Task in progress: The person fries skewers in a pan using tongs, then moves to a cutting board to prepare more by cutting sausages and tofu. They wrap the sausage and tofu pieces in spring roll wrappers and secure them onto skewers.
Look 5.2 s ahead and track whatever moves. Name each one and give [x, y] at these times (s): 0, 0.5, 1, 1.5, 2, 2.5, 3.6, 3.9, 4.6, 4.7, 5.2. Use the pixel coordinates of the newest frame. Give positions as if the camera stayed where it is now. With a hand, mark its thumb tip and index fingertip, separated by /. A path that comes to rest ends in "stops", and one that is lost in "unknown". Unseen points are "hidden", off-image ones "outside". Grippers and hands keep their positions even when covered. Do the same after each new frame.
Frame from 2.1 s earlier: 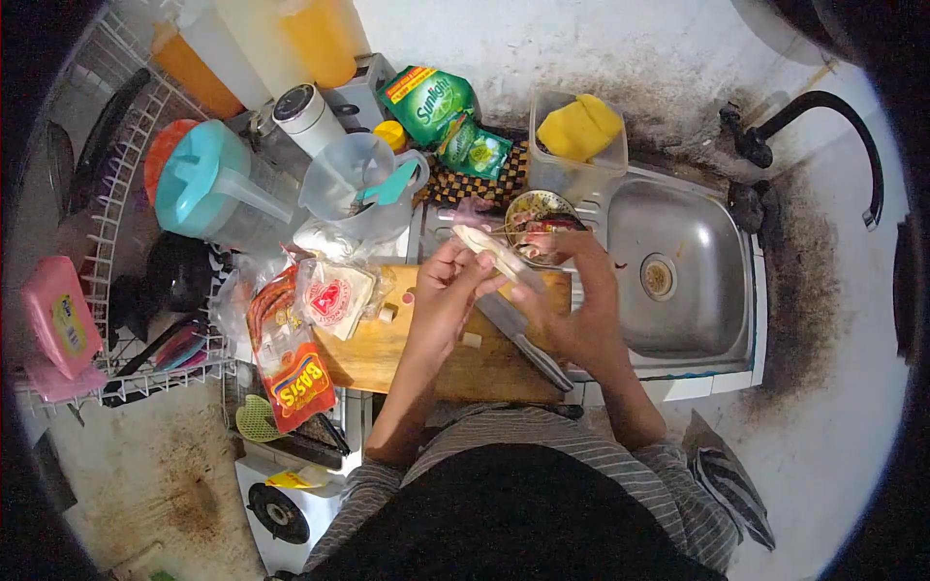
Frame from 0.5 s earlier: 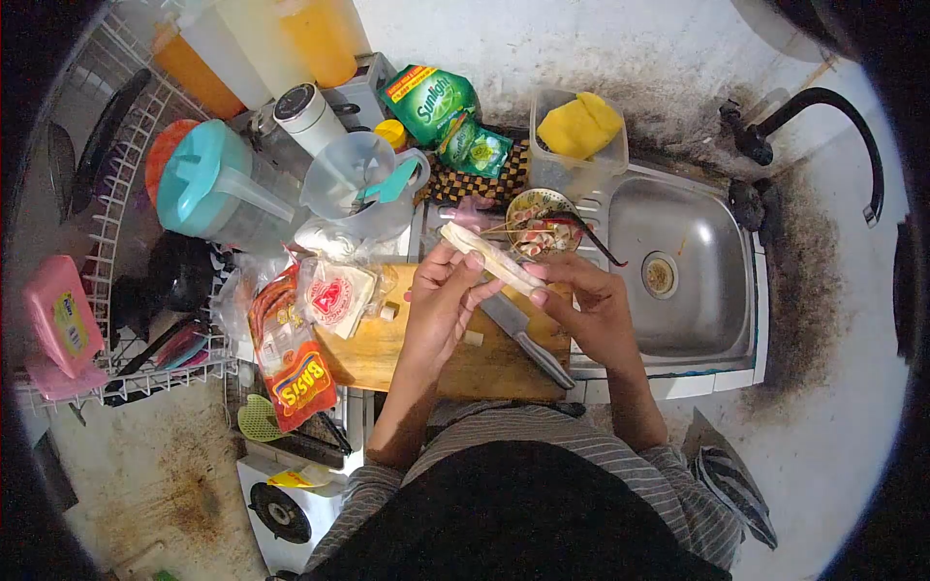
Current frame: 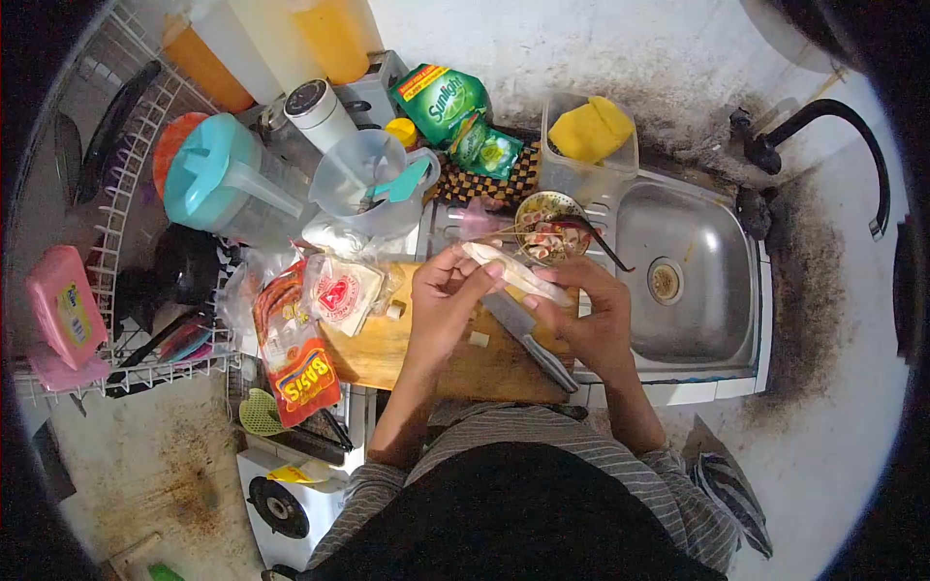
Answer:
sausage rolled in spring roll wrapper: [516, 273] [521, 286] [520, 284] [521, 282] [522, 282] [535, 276] [526, 292] [518, 296] [492, 277] [491, 278] [456, 329]
left hand: [491, 266]/[493, 245] [484, 266]/[484, 273] [468, 253]/[478, 252] [473, 260]/[481, 259] [481, 261]/[485, 258] [479, 270]/[484, 269] [484, 308]/[483, 264] [507, 327]/[493, 238] [486, 286]/[464, 238] [484, 290]/[457, 236] [462, 355]/[434, 277]
right hand: [531, 307]/[542, 274] [539, 313]/[545, 286] [543, 308]/[545, 284] [541, 305]/[544, 281] [541, 304]/[544, 280] [548, 301]/[550, 275] [552, 316]/[552, 294] [540, 317]/[541, 295] [541, 304]/[545, 273] [543, 300]/[546, 274] [488, 365]/[482, 334]

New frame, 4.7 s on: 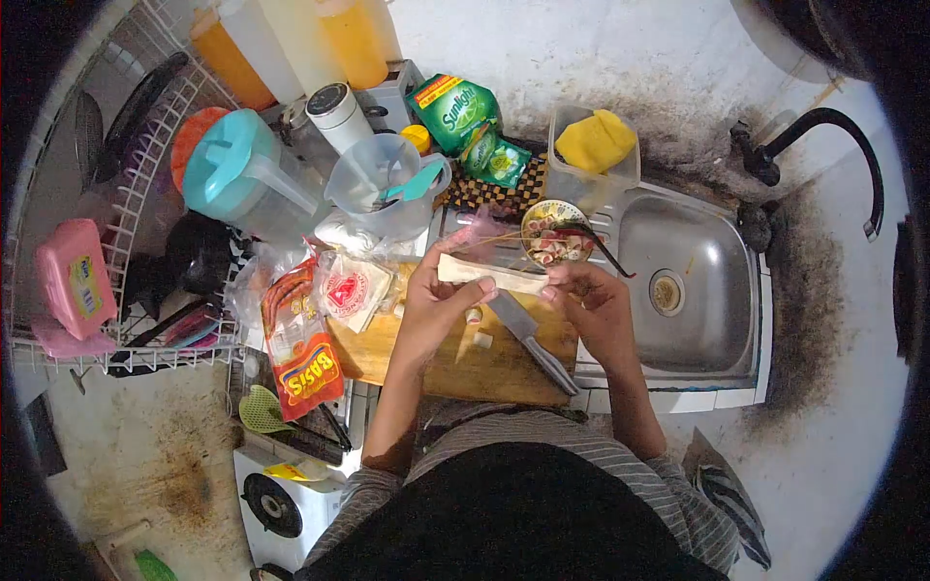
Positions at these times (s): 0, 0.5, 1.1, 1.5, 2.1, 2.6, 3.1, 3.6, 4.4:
sausage rolled in spring roll wrapper: [497, 276] [462, 323] [551, 295] stops
left hand: [490, 284]/[467, 234] [468, 346]/[443, 270] [454, 340]/[446, 293] [444, 335]/[440, 304] [420, 358]/[412, 360] [398, 384]/[387, 381] [373, 407]/[371, 405] [285, 377]/[281, 379] [280, 370]/[287, 375]
right hand: [546, 297]/[550, 272] [492, 357]/[487, 328] [563, 310]/[567, 297] [554, 317]/[556, 301] [496, 369]/[497, 358] [478, 354]/[477, 337] [448, 368]/[446, 350] [288, 340]/[279, 329] [293, 341]/[286, 335]

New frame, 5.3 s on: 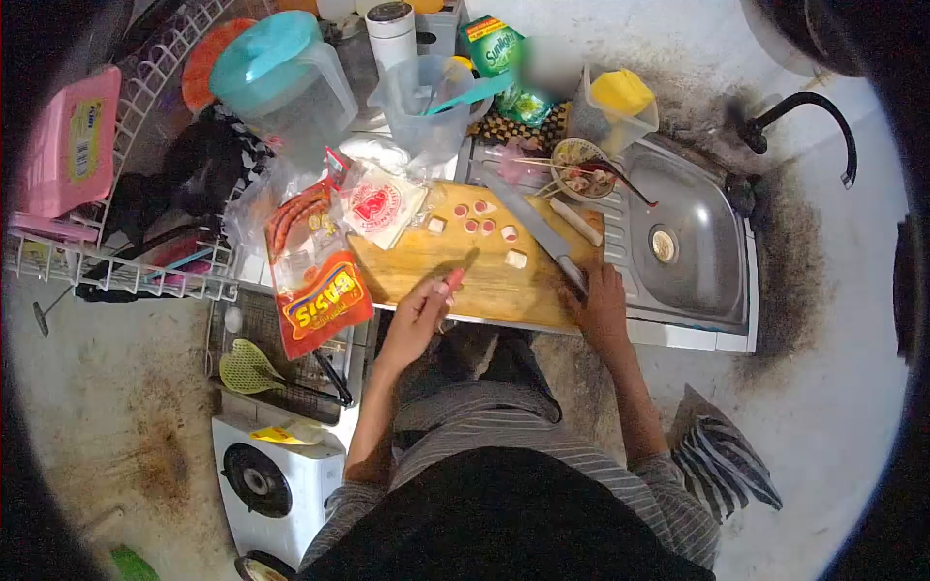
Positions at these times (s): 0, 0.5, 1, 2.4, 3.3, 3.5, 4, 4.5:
large steel kitchen knife: [549, 241] [555, 263] [576, 297] [526, 277] [595, 296] [593, 296] [582, 284] [579, 281]
pink sausage: [452, 280] [469, 270] [466, 283] stops
left hand: [447, 290]/[455, 294] [463, 278]/[466, 260] [474, 290]/[477, 277] stops
right hand: [568, 290]/[587, 264] [604, 318]/[610, 299] [635, 319]/[651, 303] [619, 267]/[626, 257] [655, 312]/[674, 294] [643, 312]/[662, 293] [638, 298]/[657, 276] [633, 290]/[656, 268]

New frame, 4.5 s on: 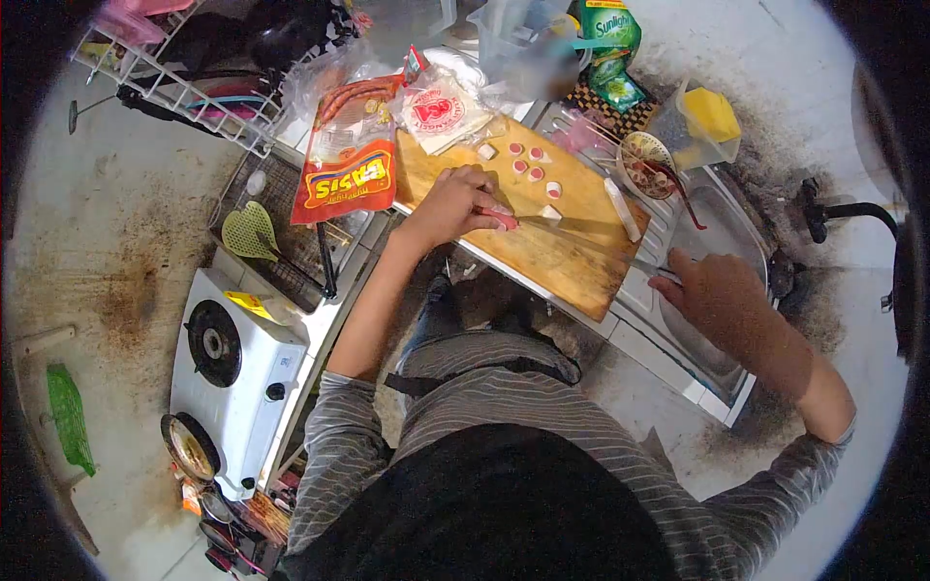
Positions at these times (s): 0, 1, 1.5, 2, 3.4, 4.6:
large steel kitchen knife: [607, 253] [604, 233] [564, 180] [650, 259] [531, 203] [531, 203]
pink sausage: [500, 218] [500, 218] [498, 218] [505, 219] [563, 241] [568, 247]
left hand: [497, 229]/[508, 217] [498, 227]/[509, 215] [499, 229]/[508, 215] [500, 231]/[509, 216] [552, 247]/[559, 238] [574, 256]/[579, 245]
right hand: [657, 284]/[686, 276] [657, 254]/[686, 242] [581, 173]/[617, 144] [691, 276]/[713, 276] [589, 250]/[587, 232] [598, 260]/[606, 245]

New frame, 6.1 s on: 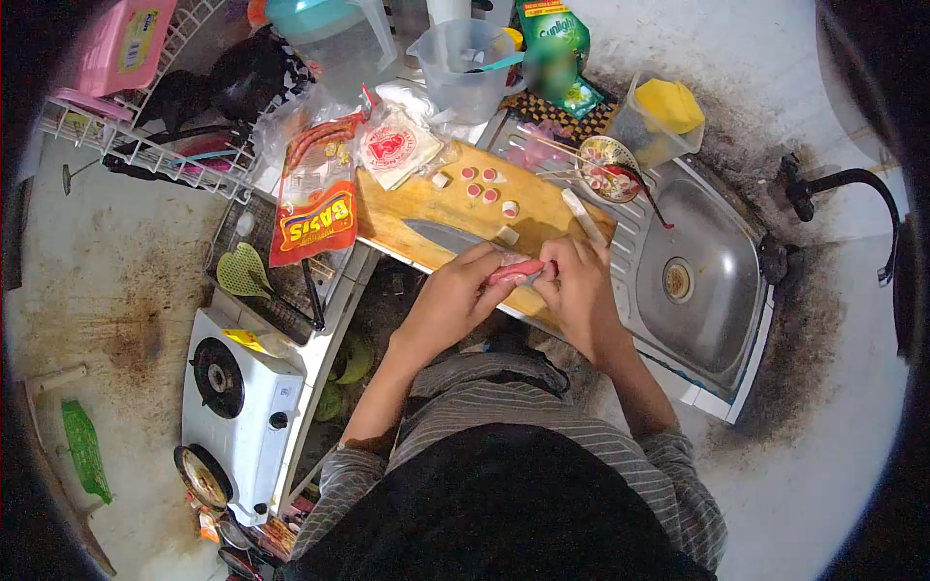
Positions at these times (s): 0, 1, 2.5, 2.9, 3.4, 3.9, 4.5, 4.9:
pink sausage: [514, 270] [490, 261] [495, 286] [490, 282] [505, 273] [500, 246] [470, 252] [462, 257]
thin plastic sausage casing: hidden hidden hidden hidden hidden [523, 239] [491, 251] [479, 257]
left hand: [518, 284]/[526, 262] [498, 273]/[502, 249] [490, 300]/[496, 277] [488, 299]/[484, 275] [500, 283]/[492, 268] [495, 264]/[498, 251] [484, 253]/[491, 250] [455, 234]/[479, 235]
right hand: [539, 269]/[550, 258] [529, 252]/[526, 245] [528, 279]/[528, 275] [520, 279]/[519, 275] [532, 268]/[518, 269] [523, 249]/[522, 232] [501, 256]/[502, 246] [484, 270]/[489, 262]

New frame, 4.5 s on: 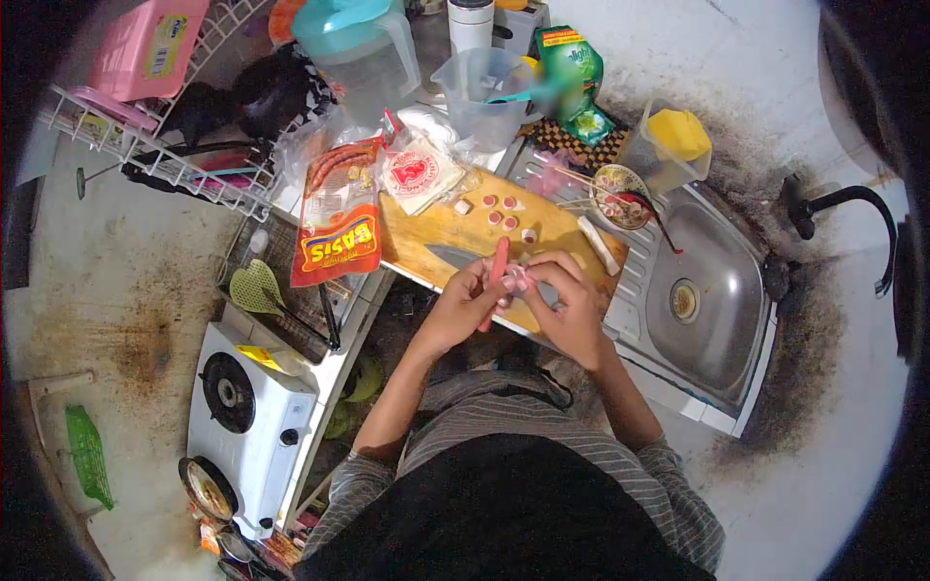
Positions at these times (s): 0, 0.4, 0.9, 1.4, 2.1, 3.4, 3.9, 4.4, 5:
pink sausage: [496, 279] [487, 283] [481, 287] [484, 282] [466, 247] [422, 257] [392, 251] [356, 269] [349, 273]
thin plastic sausage casing: [517, 279] [506, 285] [503, 288] [507, 293] [487, 327] [556, 141] hidden hidden hidden
left hand: [510, 281]/[515, 277] [482, 262]/[504, 263] [473, 253]/[500, 253] [478, 249]/[490, 250] [452, 202]/[463, 195] [416, 219]/[438, 216] [376, 219]/[404, 214] [346, 237]/[368, 230] [341, 243]/[360, 238]
right hand: [527, 284]/[528, 274] [510, 297]/[515, 290] [508, 299]/[513, 291] [511, 301]/[516, 295] [495, 341]/[491, 327] [553, 139]/[553, 129] [498, 178]/[503, 165] [432, 195]/[431, 186] [432, 193]/[430, 187]

